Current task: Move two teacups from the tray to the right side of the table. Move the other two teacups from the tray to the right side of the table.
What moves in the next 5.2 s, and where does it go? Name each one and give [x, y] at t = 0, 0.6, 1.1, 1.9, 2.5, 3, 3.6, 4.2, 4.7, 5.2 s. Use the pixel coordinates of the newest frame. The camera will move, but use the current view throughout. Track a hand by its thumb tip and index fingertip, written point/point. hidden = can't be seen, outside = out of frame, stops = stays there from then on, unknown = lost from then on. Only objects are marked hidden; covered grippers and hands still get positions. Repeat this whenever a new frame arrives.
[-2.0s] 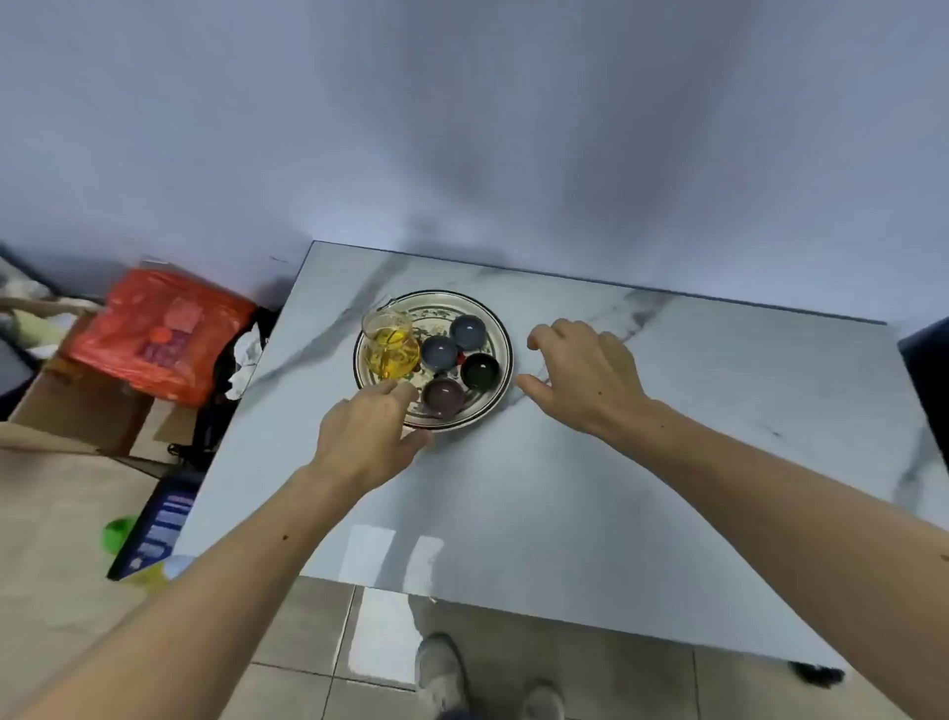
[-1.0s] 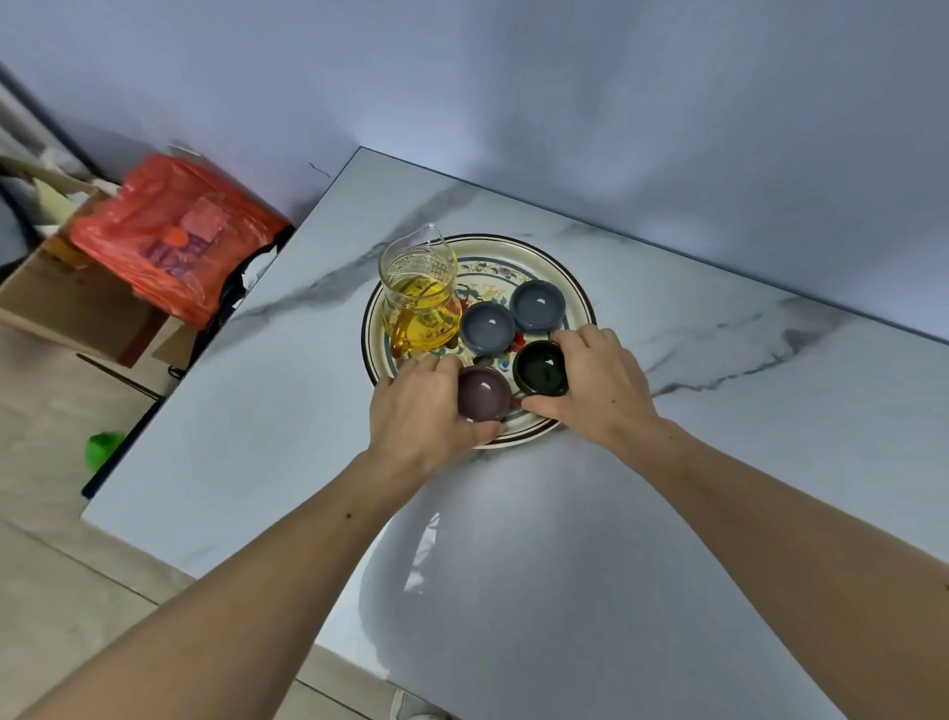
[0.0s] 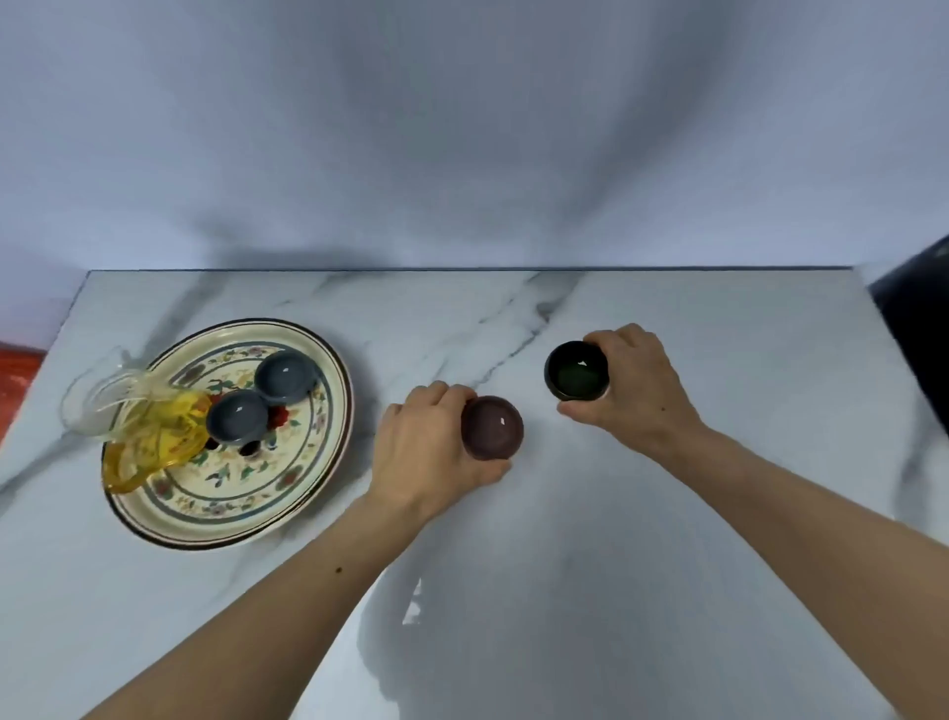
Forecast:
purple-brown teacup: [491, 428] [751, 391] [766, 383] stops
dark green teacup: [577, 371] [814, 361] stops
blue-grey teacup: [237, 419] [237, 419] [237, 419] [237, 419] [237, 419] [237, 419] [235, 416] [237, 418] [324, 426] [612, 456]
blue-grey teacup: [285, 377] [285, 377] [285, 377] [285, 377] [285, 377] [285, 377] [286, 375] [297, 370] [389, 359] [680, 411]
left hand: [511, 462]/[479, 398] [774, 418]/[730, 370] [782, 404]/[746, 365] [742, 394]/[715, 351] [448, 456]/[422, 419] [268, 476]/[228, 454] [277, 413]/[211, 442] [267, 412]/[215, 439] [350, 438]/[298, 432] [630, 482]/[582, 447]
right hand: [561, 407]/[581, 347] [802, 388]/[811, 341] [807, 386]/[819, 347] [826, 374]/[813, 342] [578, 402]/[556, 379] [349, 384]/[334, 358] [281, 410]/[263, 345] [301, 402]/[278, 347] [393, 395]/[374, 328] [677, 452]/[674, 380]

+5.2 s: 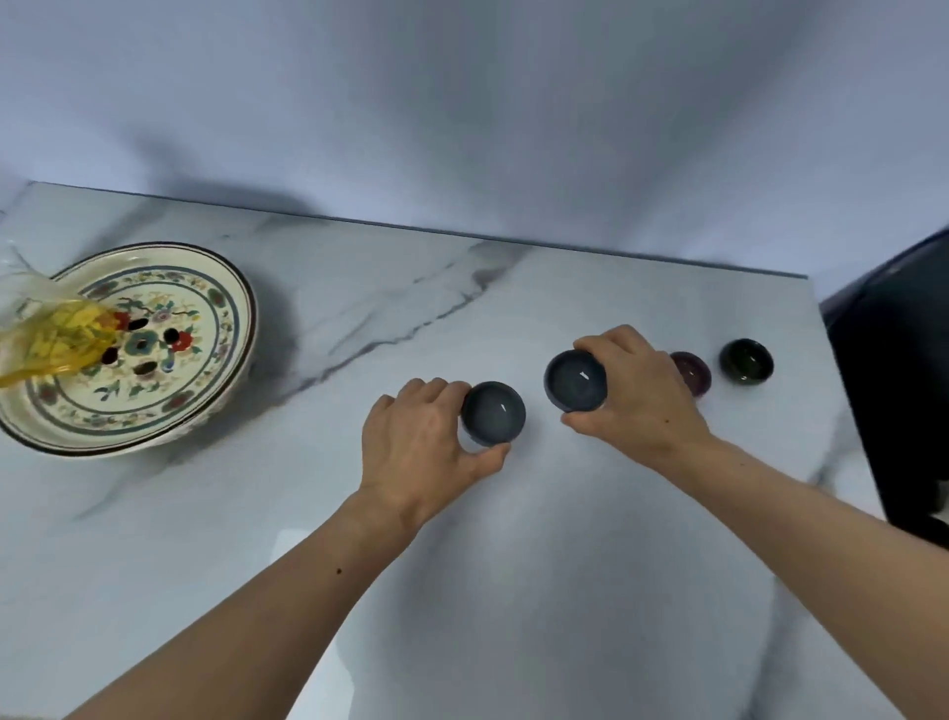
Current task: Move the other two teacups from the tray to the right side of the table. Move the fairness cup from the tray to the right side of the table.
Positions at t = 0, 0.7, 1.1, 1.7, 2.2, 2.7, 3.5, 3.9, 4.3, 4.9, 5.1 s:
blue-grey teacup: [492, 413] [707, 461] stops
blue-grey teacup: [575, 380] [772, 451] stops
glass fairness cup with yellow handle: [45, 327] [45, 327] [45, 327] [45, 327] [45, 327] [45, 327] [43, 305] [66, 308] [100, 306] [498, 330] [638, 352]
left hand: [507, 441]/[470, 403] [726, 486]/[683, 444] [723, 483]/[684, 440] [682, 466]/[659, 425] [455, 452]/[437, 424] [68, 471]/[68, 431] outside outside outside [438, 387]/[418, 347] [583, 401]/[555, 365]
right hand: [564, 419]/[576, 349] [772, 485]/[777, 427] [764, 482]/[773, 426] [800, 461]/[792, 412] [646, 408]/[620, 385] [273, 391]/[269, 364] outside/[23, 369] [4, 356]/[13, 372] [72, 333]/[65, 356] [556, 344]/[548, 376] [728, 364]/[713, 395]

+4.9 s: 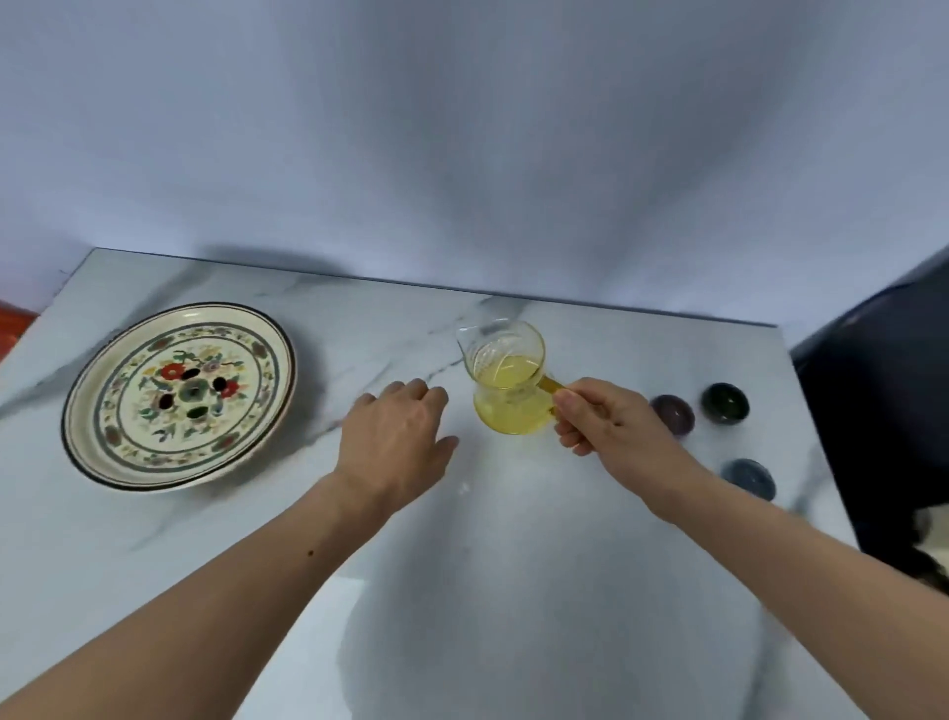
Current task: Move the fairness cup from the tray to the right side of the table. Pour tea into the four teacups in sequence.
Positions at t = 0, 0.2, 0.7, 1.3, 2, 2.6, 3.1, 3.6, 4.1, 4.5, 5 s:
glass fairness cup with yellow handle: [509, 380] [630, 398] [812, 402] [814, 403] [806, 390] [803, 388] [805, 381] [808, 374] [806, 370] [807, 387] [807, 392]
left hand: [460, 429]/[442, 395] [582, 441]/[557, 410] [735, 441]/[707, 411] [739, 433]/[716, 370] [735, 430]/[718, 387] [736, 430]/[717, 388] [735, 431]/[717, 386] [732, 431]/[716, 383] [732, 431]/[716, 384] [732, 431]/[717, 384] [727, 426]/[703, 364]
right hand: [559, 394]/[553, 420] [698, 409]/[689, 434] [891, 404]/[876, 428] [873, 388]/[880, 420] [840, 375]/[845, 381] [823, 382]/[841, 386] [819, 376]/[846, 379] [818, 373]/[846, 369] [817, 369]/[846, 366] [823, 384]/[859, 398] [851, 386]/[855, 396]

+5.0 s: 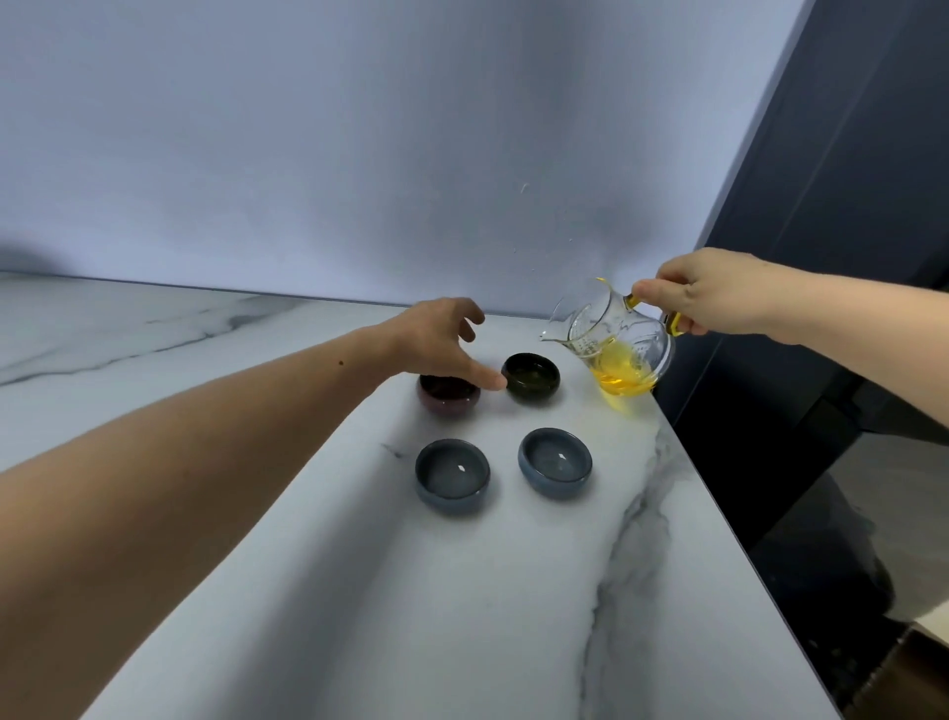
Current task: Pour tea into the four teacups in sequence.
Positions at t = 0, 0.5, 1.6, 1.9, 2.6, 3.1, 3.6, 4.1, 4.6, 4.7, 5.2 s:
glass fairness cup with yellow handle: [611, 340] [548, 323] [506, 318] [506, 311] [506, 319] [537, 327] [554, 367] [537, 406] [519, 403] [516, 401] [508, 397]
left hand: [507, 382]/[483, 322] [463, 423]/[434, 371] [458, 420]/[429, 377] [457, 420]/[429, 379] [457, 421]/[429, 378] [451, 419]/[424, 369] [448, 445]/[420, 410] [472, 520]/[437, 454] stops
right hand: [626, 283]/[648, 313] [538, 257]/[565, 279] [480, 278]/[516, 276] [478, 271]/[515, 269] [484, 279]/[522, 281] [537, 263]/[570, 295] [555, 293]/[580, 319] [507, 345]/[553, 352] [485, 350]/[531, 349] [485, 349]/[528, 346] [479, 346]/[523, 339]

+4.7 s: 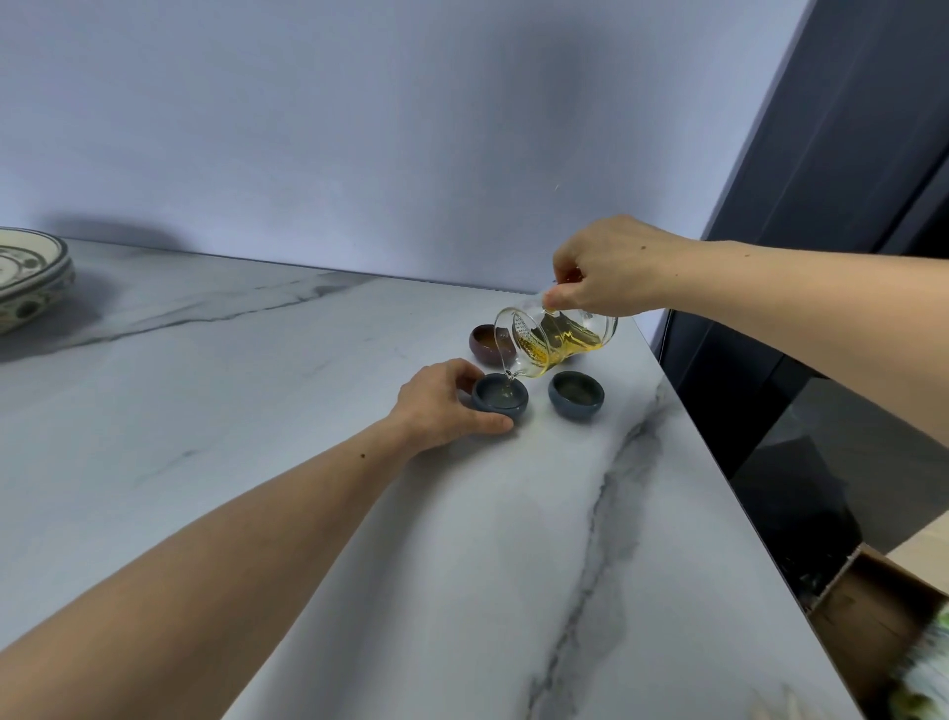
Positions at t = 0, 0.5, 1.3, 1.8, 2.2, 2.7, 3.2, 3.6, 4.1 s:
glass fairness cup with yellow handle: [553, 333] [548, 329] [543, 327] [568, 331] [585, 337] [657, 336] [637, 336] [626, 325] [618, 320]
left hand: [515, 422]/[487, 382] [514, 421]/[486, 381] [515, 421]/[486, 380] [515, 422]/[486, 381] [512, 421]/[481, 375] [568, 401]/[531, 346] [590, 416]/[562, 369] [589, 415]/[556, 375] [590, 414]/[556, 375]
right hand: [534, 296]/[563, 296] [530, 293]/[560, 290] [529, 296]/[561, 295] [554, 297]/[585, 302] [588, 289]/[613, 309] [648, 298]/[680, 310] [628, 304]/[654, 306] [617, 295]/[637, 294] [612, 299]/[638, 296]

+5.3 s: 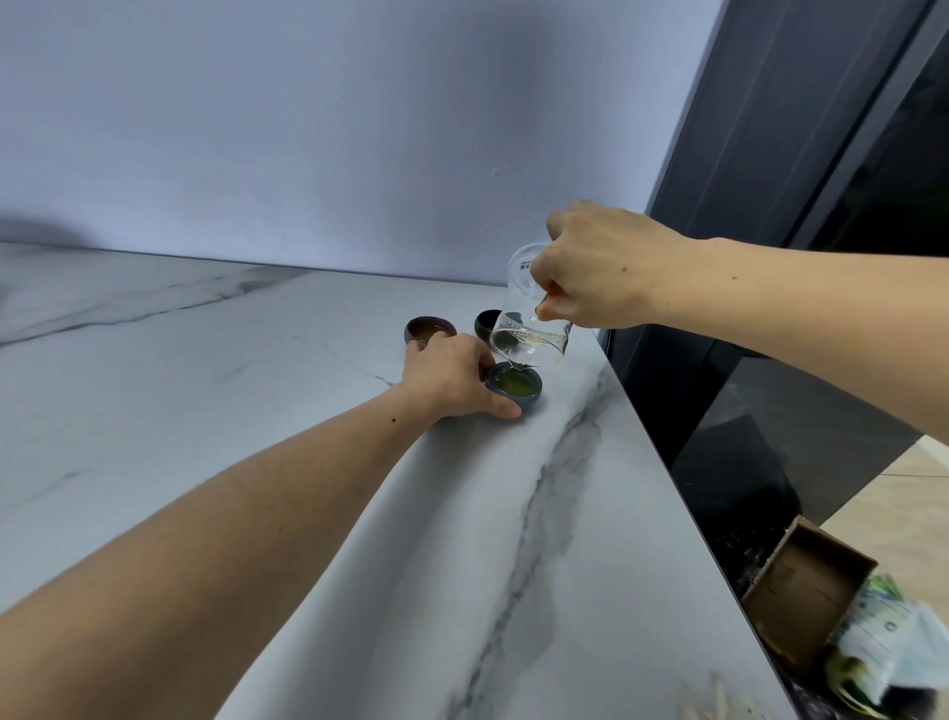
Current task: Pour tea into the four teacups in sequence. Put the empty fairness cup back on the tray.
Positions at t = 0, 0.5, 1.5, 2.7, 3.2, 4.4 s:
glass fairness cup with yellow handle: [534, 304] [543, 302] [590, 352] outside outside outside
left hand: [525, 405]/[494, 369] [525, 404]/[494, 366] [520, 401]/[493, 358] outside outside outside
right hand: [529, 302]/[559, 290] [537, 300]/[564, 288] [621, 309]/[645, 337] outside outside outside

